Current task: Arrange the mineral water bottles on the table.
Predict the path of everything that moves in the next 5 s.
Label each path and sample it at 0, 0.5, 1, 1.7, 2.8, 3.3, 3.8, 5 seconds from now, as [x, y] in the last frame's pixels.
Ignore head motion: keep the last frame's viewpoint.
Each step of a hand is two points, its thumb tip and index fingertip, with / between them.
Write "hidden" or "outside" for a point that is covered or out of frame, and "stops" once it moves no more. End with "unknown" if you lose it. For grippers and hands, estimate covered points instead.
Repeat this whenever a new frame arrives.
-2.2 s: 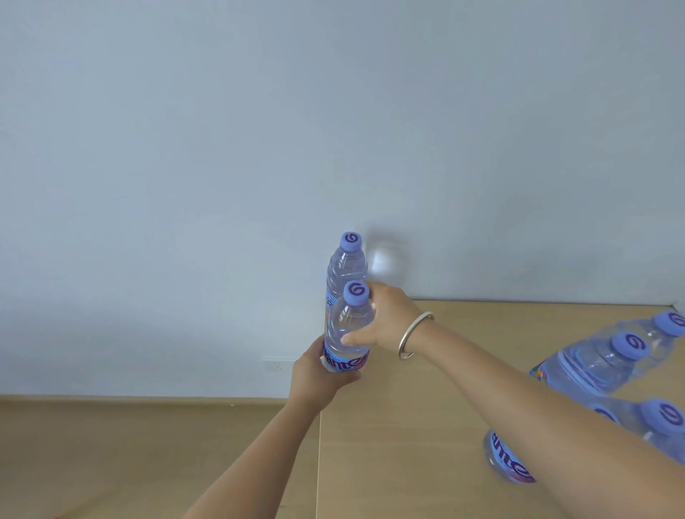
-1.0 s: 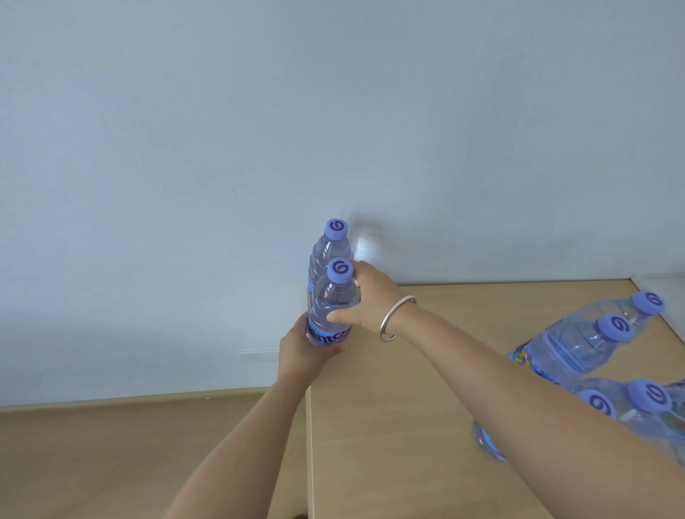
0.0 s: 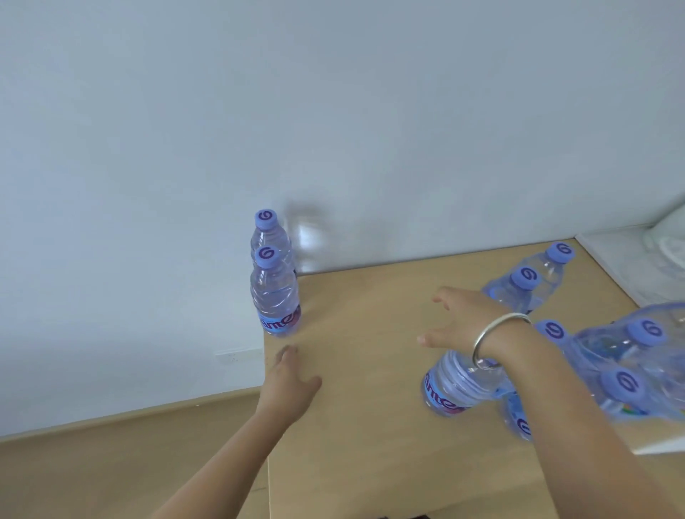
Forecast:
clear water bottle with purple cap: [462, 378] [460, 375] [399, 345] [299, 331] [282, 347] [280, 342] [280, 330] [274, 331]
left hand: [316, 372]/[291, 342] [411, 402]/[393, 356] [405, 415]/[389, 360] [334, 413]/[319, 375] [302, 400]/[282, 360] [301, 384]/[281, 349] [299, 373]/[279, 341] [447, 426]/[405, 367]
right hand: [415, 336]/[430, 296] [446, 359]/[456, 312] [392, 306]/[408, 282] [271, 343]/[287, 300] [262, 372]/[266, 340] [261, 361]/[263, 322] [262, 348]/[267, 302] [525, 373]/[524, 352]

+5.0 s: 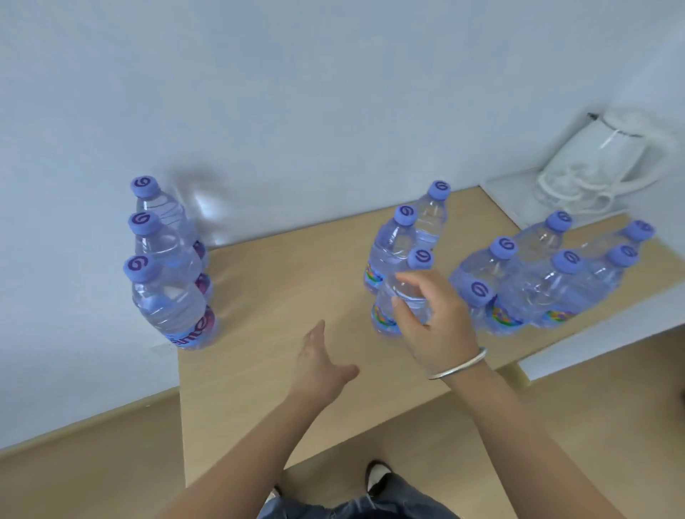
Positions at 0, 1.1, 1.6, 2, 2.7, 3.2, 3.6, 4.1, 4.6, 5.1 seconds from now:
clear water bottle with purple cap: [460, 316] [429, 327] [420, 335] [396, 316] [357, 341] [222, 378] [183, 362] [177, 348] stops
left hand: [356, 364]/[318, 318] [454, 396]/[422, 342] [460, 427]/[443, 383] [429, 390]/[397, 343] [373, 415]/[362, 373] [251, 442]/[231, 399] [213, 415]/[193, 379] [211, 389]/[179, 357] [214, 388]/[183, 355] [218, 387]/[185, 364]
right hand: [398, 296]/[397, 279] [436, 275]/[440, 292] [454, 305]/[382, 282] [400, 289]/[384, 271] [350, 312]/[338, 296] [194, 390]/[181, 358] [147, 376]/[165, 334] [152, 360]/[145, 315] [156, 362]/[153, 316] [158, 360]/[149, 313]

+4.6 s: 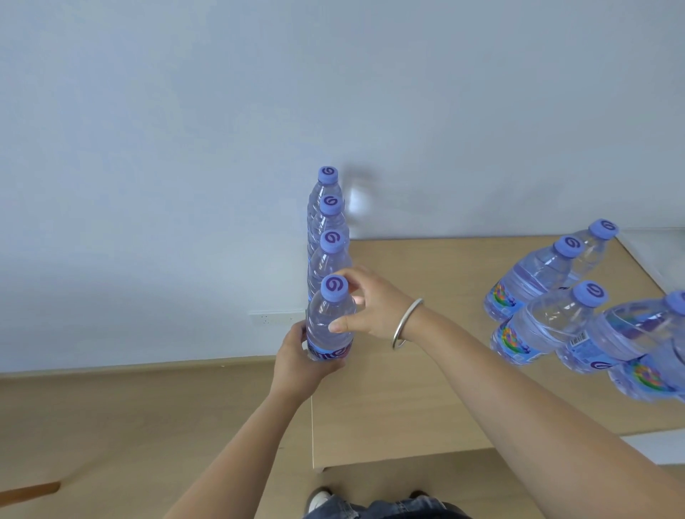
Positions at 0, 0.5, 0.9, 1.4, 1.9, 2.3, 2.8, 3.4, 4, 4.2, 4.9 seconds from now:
clear water bottle with purple cap: [544, 324] [544, 324] [544, 324] [544, 324] [544, 324] [548, 317] [572, 316] [578, 290] [652, 299] [647, 294] [596, 302]
left hand: [344, 363]/[320, 327] [347, 363]/[324, 334] [350, 358]/[307, 322] [436, 366]/[392, 338] [545, 353]/[503, 307] [551, 358]/[527, 319] [561, 384]/[532, 341] [581, 362]/[525, 330] [646, 379]/[595, 343] [630, 370]/[581, 334] [577, 372]/[525, 335]
right hand: [327, 325]/[326, 285] [330, 323]/[325, 282] [329, 323]/[324, 279] [427, 295]/[425, 261] [572, 295]/[611, 258] [537, 319]/[547, 292] [594, 314]/[568, 288] [572, 267]/[546, 251] [626, 262]/[572, 236] [613, 255]/[579, 228] [557, 278]/[542, 248]

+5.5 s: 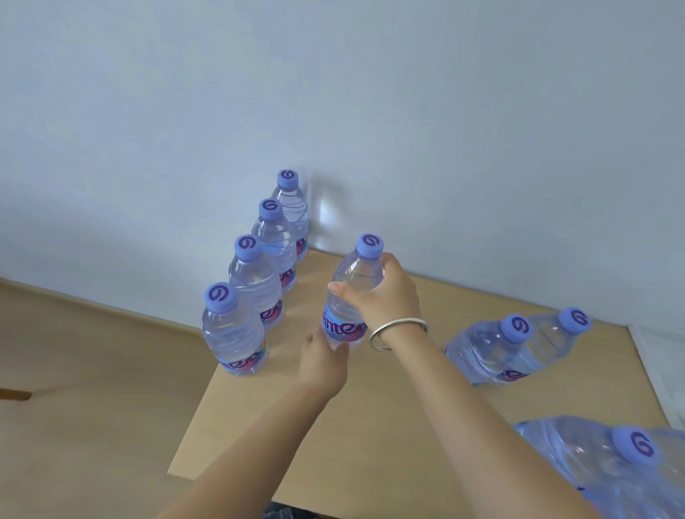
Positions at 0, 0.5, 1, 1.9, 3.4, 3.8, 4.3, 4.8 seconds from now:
clear water bottle with purple cap: [352, 293] [332, 253] [330, 235] [329, 223] stops
clear water bottle with purple cap: [485, 351] [485, 351] [485, 351] [485, 351] [452, 335] [443, 316] [440, 321] [405, 319]
left hand: [342, 341]/[335, 326] [327, 304]/[332, 286] [332, 281]/[330, 268] [371, 343]/[363, 312] [397, 331]/[432, 372] [394, 347]/[415, 343] [380, 384]/[414, 361] [362, 389]/[394, 365]
right hand: [327, 281]/[360, 266] [307, 242]/[338, 231] [304, 225]/[341, 213] [393, 329]/[396, 318] [482, 323]/[469, 284] [444, 289]/[442, 265] [456, 288]/[447, 253] [420, 286]/[402, 253]

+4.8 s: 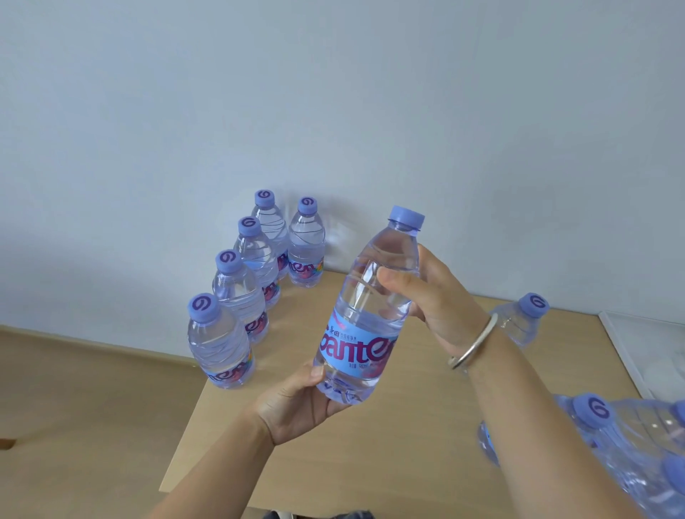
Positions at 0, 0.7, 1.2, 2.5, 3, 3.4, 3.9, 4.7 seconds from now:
clear water bottle with purple cap: [369, 308] [318, 288] [300, 273] [300, 266] stops
clear water bottle with purple cap: [515, 324] [515, 324] [515, 324] [515, 324] [496, 334] [461, 326] [419, 312] [363, 322]
left hand: [335, 376]/[369, 358] [320, 337]/[302, 315] [312, 328]/[299, 308] [366, 353]/[349, 328] [376, 370]/[364, 341] [409, 395]/[382, 333] [411, 402]/[401, 354] [357, 408]/[363, 377]
right hand: [379, 276]/[365, 251] [299, 287]/[320, 261] [284, 275]/[304, 251] [499, 315]/[540, 301] [487, 313]/[520, 313] [453, 304]/[483, 300] [415, 280]/[429, 267] [354, 301]/[368, 268]

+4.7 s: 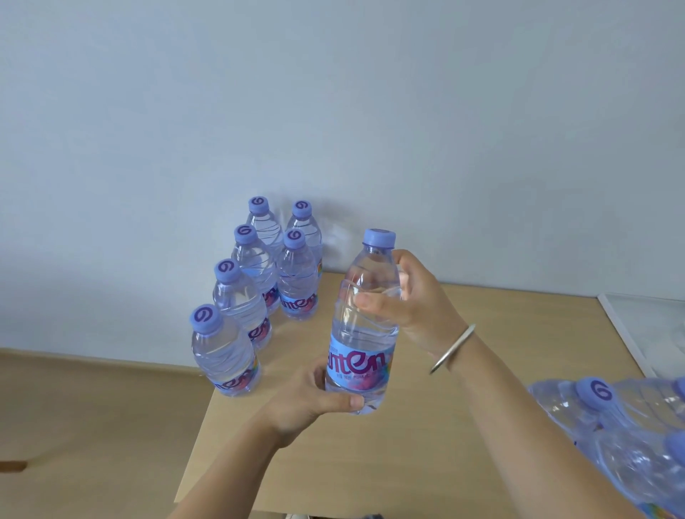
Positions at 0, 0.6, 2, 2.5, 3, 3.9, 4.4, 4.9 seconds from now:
clear water bottle with purple cap: [365, 322] [305, 329] [288, 310] stops
clear water bottle with purple cap: [564, 407] [564, 407] [564, 407] [564, 407] [541, 413] [333, 406] [282, 371] [267, 382]
left hand: [364, 407]/[368, 376] [312, 374]/[298, 352] [327, 368]/[306, 353] [456, 427]/[436, 376] [475, 460]/[452, 400] outside/[339, 469] [287, 482]/[280, 415] [263, 484]/[277, 415]
right hand: [354, 302]/[365, 268] [291, 340]/[301, 303] [290, 321]/[298, 275] [554, 394]/[581, 368] [517, 395]/[559, 382] [333, 437]/[292, 325] [231, 364]/[257, 315] [237, 389]/[256, 320]

